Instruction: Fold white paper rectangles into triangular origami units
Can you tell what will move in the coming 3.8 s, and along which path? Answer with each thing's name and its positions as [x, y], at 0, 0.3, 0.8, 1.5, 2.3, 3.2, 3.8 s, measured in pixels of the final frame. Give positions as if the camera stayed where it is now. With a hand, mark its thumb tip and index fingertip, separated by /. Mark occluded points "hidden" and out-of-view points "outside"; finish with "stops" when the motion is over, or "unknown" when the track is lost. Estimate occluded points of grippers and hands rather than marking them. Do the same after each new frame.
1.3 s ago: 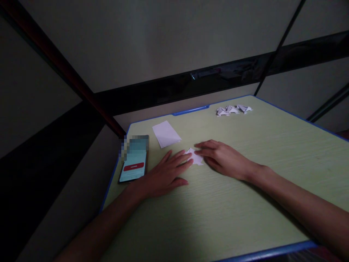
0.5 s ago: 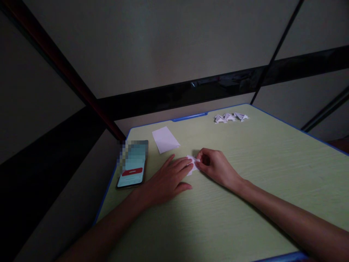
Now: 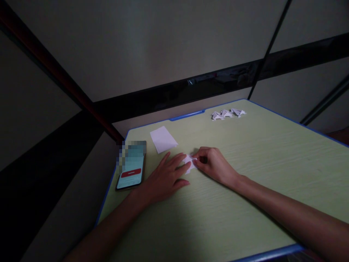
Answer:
left hand: [188, 184]/[192, 165] [189, 184]/[192, 165] [188, 180]/[192, 165] [185, 175]/[192, 166] [188, 177]/[192, 165] [188, 181]/[192, 165] [191, 189]/[194, 164]
right hand: [196, 161]/[192, 164] [194, 162]/[192, 166] [193, 164]/[192, 169] [193, 164]/[193, 168] [197, 166]/[199, 168] [198, 169]/[194, 170] [205, 167]/[198, 170]

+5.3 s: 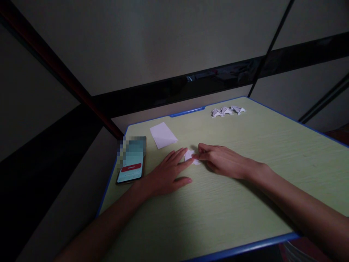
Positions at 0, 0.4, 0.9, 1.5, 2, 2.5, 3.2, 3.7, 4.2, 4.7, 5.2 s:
right hand: [206, 159]/[198, 163] [207, 165]/[201, 168] [211, 165]/[205, 171] [204, 161]/[199, 164] [200, 163]/[193, 164] [201, 157]/[197, 157] [192, 162]/[193, 158] [189, 163]/[195, 165] [187, 163]/[194, 167] [187, 167]/[196, 172] [188, 167]/[195, 171]

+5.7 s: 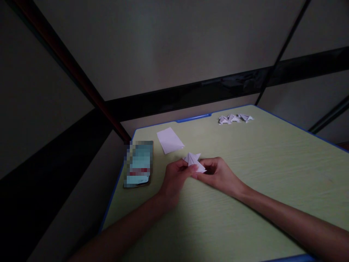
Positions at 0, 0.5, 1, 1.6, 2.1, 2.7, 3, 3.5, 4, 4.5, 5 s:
folded white origami piece: [194, 163] [197, 164] [196, 165] [194, 162] [196, 157] [251, 121] [250, 123] stops
left hand: [198, 166]/[197, 168] [200, 170]/[201, 170] [188, 159]/[187, 160] [188, 159]/[186, 161] [186, 156]/[184, 154] [188, 160]/[185, 157] [188, 161]/[186, 158] [188, 164]/[187, 161] [194, 175]/[200, 176] [169, 153]/[168, 153] [167, 152]/[167, 155]
right hand: [192, 176]/[196, 177] [195, 177]/[205, 180] [195, 175]/[199, 173] [195, 173]/[198, 161] [198, 168]/[199, 158] [244, 126]/[250, 123] [244, 126]/[251, 123] [245, 128]/[256, 124] [248, 126]/[253, 125] [237, 131]/[236, 131] [237, 132]/[236, 133]

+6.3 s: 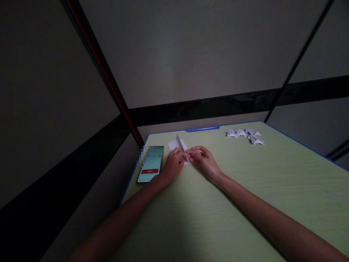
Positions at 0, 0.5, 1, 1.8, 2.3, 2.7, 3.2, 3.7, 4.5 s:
white paper rectangle: [181, 146] [180, 149] [181, 149] [181, 149] [183, 150] [183, 150] [184, 150] [179, 147] [214, 170]
left hand: [183, 160]/[186, 161] [187, 153]/[188, 160] [187, 153]/[188, 159] [188, 157]/[187, 161] [188, 157]/[187, 161] [187, 157]/[187, 162] [188, 157]/[186, 162] [180, 150]/[179, 156] [206, 178]/[194, 182]
right hand: [191, 154]/[194, 151] [189, 158]/[192, 153] [189, 158]/[191, 154] [187, 159]/[188, 157] [188, 157]/[188, 158] [187, 157]/[188, 159] [190, 159]/[189, 156] [194, 163]/[188, 162] [212, 162]/[209, 154]

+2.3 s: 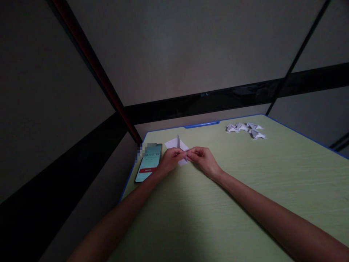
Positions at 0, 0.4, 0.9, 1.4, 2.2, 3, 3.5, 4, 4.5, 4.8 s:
white paper rectangle: [181, 146] [181, 146] [182, 146] [176, 143] [214, 166] [199, 166] [199, 161] [201, 163] stops
left hand: [186, 154]/[185, 158] [186, 154]/[186, 159] [186, 154]/[185, 159] [177, 147]/[177, 153] [204, 175]/[193, 179] [192, 162]/[190, 164] [196, 172]/[196, 169] [193, 166]/[197, 165] [189, 158]/[194, 166] [194, 161]/[192, 172]
right hand: [186, 154]/[187, 155] [185, 154]/[186, 156] [188, 156]/[187, 153] [193, 160]/[186, 159] [211, 158]/[208, 150] [213, 163]/[209, 160] [208, 164]/[211, 168] [206, 162]/[209, 165] [206, 162]/[212, 166] [206, 163]/[212, 167]

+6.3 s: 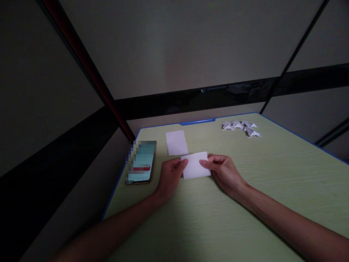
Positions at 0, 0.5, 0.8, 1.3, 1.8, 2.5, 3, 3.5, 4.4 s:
left hand: [189, 160]/[185, 173] [188, 160]/[186, 172] [188, 160]/[186, 172] [187, 159]/[183, 172] [189, 161]/[186, 173] [196, 170]/[193, 180] [193, 165]/[193, 173] [193, 163]/[194, 170] [191, 161]/[190, 169]
right hand: [200, 162]/[207, 167] [200, 163]/[206, 166] [200, 162]/[206, 166] [200, 162]/[206, 166] [203, 160]/[218, 162] [203, 160]/[214, 147] [196, 164]/[197, 165] [193, 167]/[197, 174] [200, 169]/[204, 176]

